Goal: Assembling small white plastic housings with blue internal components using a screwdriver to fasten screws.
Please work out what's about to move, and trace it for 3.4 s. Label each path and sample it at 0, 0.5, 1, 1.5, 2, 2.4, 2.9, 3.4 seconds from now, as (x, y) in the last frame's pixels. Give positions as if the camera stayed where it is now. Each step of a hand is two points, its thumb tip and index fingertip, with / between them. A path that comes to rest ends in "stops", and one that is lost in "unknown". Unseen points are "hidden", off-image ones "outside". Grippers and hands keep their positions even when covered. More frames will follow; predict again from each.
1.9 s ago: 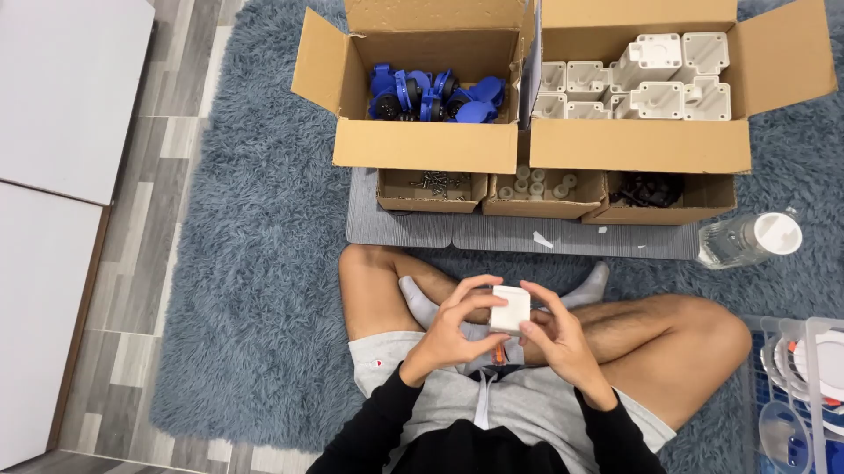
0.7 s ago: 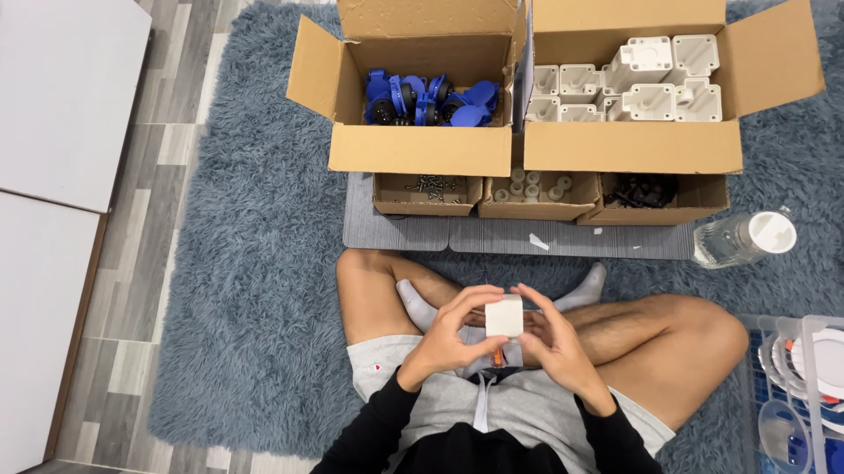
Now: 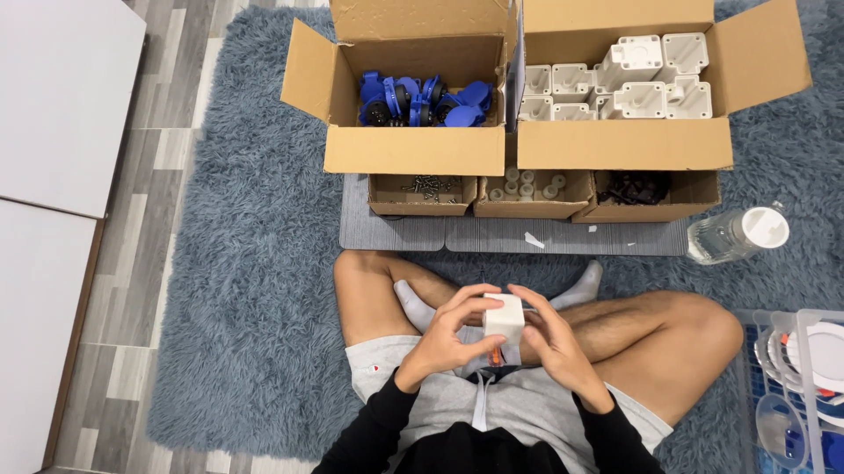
white plastic housing: (502, 316) (497, 318) (505, 319) (504, 321) (507, 320) (527, 330) (576, 356) (555, 334)
left hand: (499, 343)/(502, 306) (493, 330)/(494, 286) (506, 350)/(504, 315) (497, 339)/(500, 297) (505, 351)/(502, 302) (522, 356)/(522, 315) (553, 378)/(564, 344) (540, 359)/(549, 337)
right hand: (523, 330)/(512, 289) (511, 348)/(509, 297) (516, 334)/(513, 293) (515, 351)/(512, 298) (518, 343)/(516, 292) (532, 357)/(536, 319) (593, 381)/(599, 338) (556, 361)/(559, 322)

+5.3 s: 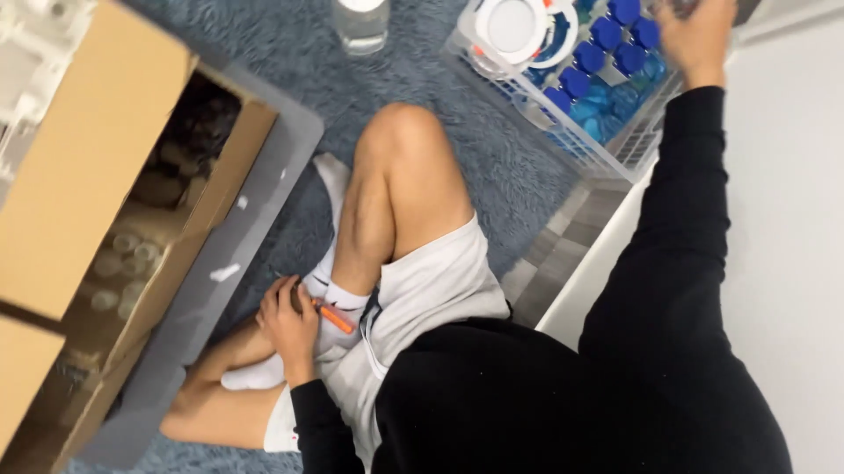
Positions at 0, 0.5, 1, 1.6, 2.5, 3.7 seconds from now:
left hand: (305, 289)/(297, 279) (320, 289)/(318, 279) (310, 303)/(305, 296) (204, 355)/(182, 333) (186, 339)/(173, 345) (195, 338)/(163, 351)

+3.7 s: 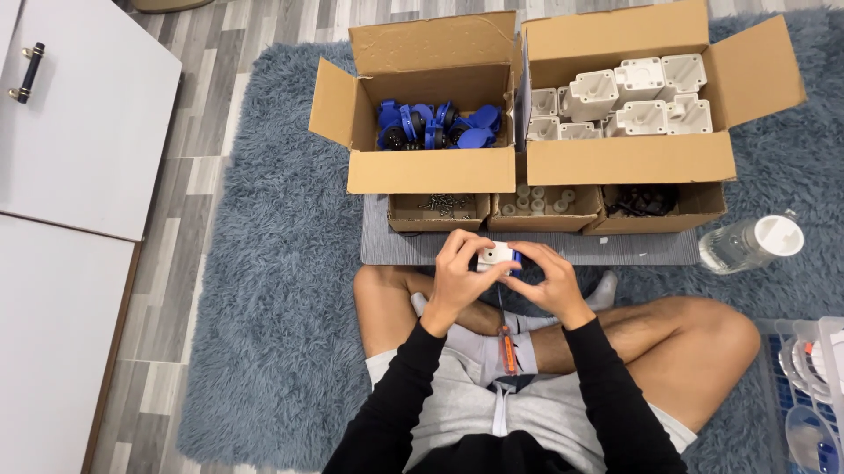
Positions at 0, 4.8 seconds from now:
right hand: (503, 276)/(510, 245) (496, 363)/(499, 342)

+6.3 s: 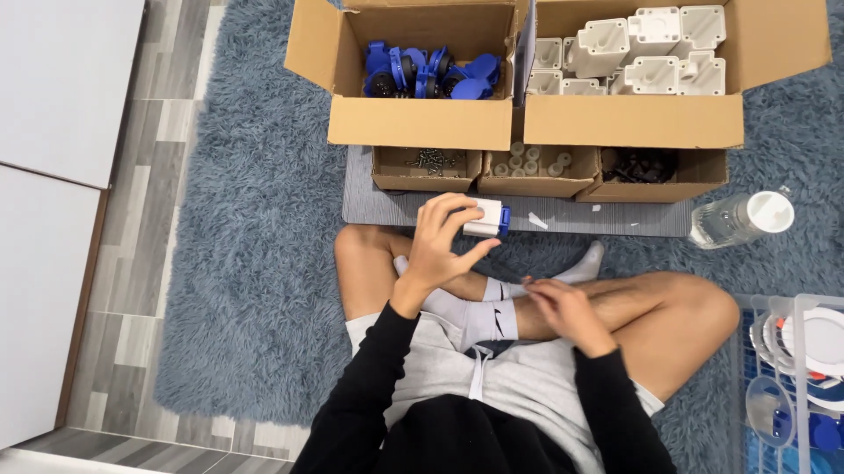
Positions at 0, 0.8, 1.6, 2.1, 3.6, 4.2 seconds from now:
orange-handled screwdriver: (530, 284) (609, 267) (596, 252) (598, 252) (583, 250) (584, 250)
right hand: (535, 298)/(525, 289) (662, 278)/(671, 272) (648, 257)/(656, 252) (644, 248)/(645, 248) (623, 259)/(625, 244) (620, 258)/(625, 241)

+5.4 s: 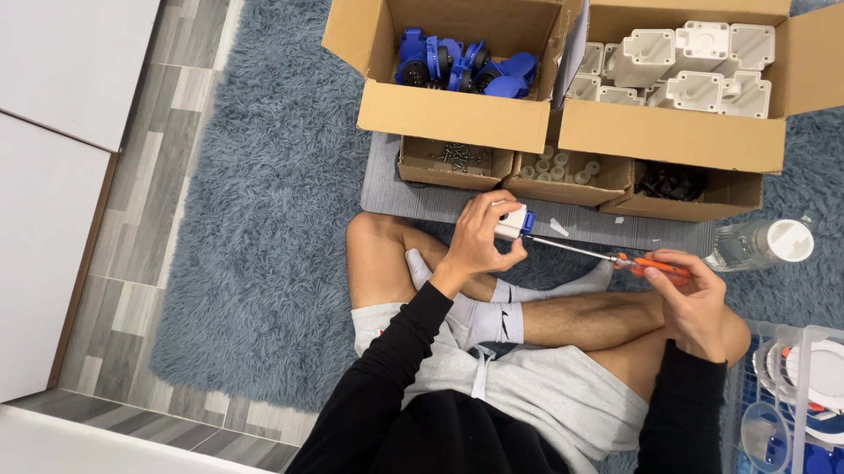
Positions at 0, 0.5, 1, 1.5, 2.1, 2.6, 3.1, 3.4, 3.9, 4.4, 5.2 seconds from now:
orange-handled screwdriver: (615, 259) (615, 259) (613, 259) (614, 260) (615, 260) (616, 263) (613, 264) (620, 264) (625, 268) (633, 272) (630, 258)
left hand: (518, 238)/(516, 204) (518, 237)/(515, 203) (519, 238)/(517, 203) (518, 238)/(517, 204) (519, 238)/(518, 204) (520, 237)/(517, 204) (521, 236)/(518, 204) (526, 234)/(519, 202) (537, 240)/(536, 233) (491, 172)/(470, 176) (522, 237)/(528, 200)
right hand: (650, 276)/(659, 256) (652, 273)/(657, 256) (655, 268)/(658, 252) (655, 266)/(654, 252) (657, 267)/(656, 254) (660, 263)/(652, 254) (660, 267)/(649, 259) (664, 276)/(659, 264) (671, 282)/(664, 272) (681, 288)/(672, 277) (684, 278)/(679, 266)

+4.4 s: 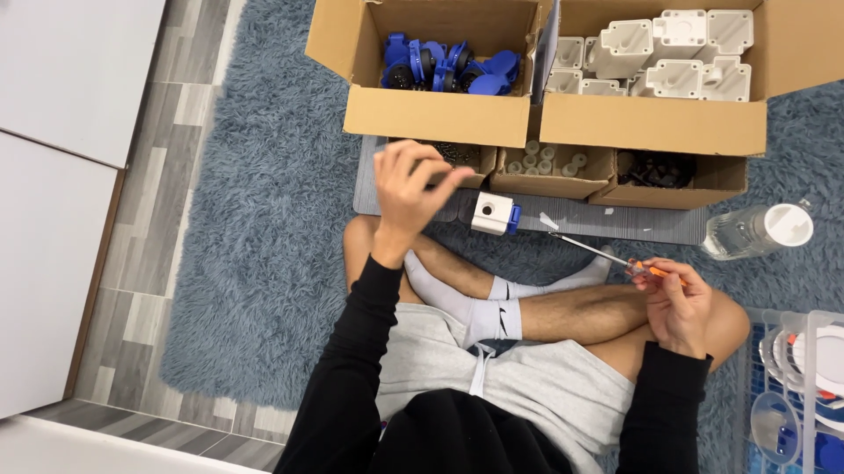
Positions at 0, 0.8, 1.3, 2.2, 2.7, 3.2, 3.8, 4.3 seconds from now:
orange-handled screwdriver: (622, 262) (618, 249) (609, 256) stops
left hand: (471, 169)/(450, 174) (507, 232)/(510, 195) (499, 231)/(508, 218) (515, 225)/(515, 216) stops
right hand: (671, 276)/(661, 266) (672, 266)/(666, 254) (662, 267)/(657, 258) (659, 264)/(654, 254) (662, 260)/(658, 252) (664, 257)/(660, 252) (664, 249)/(650, 249) (640, 276)/(648, 264)

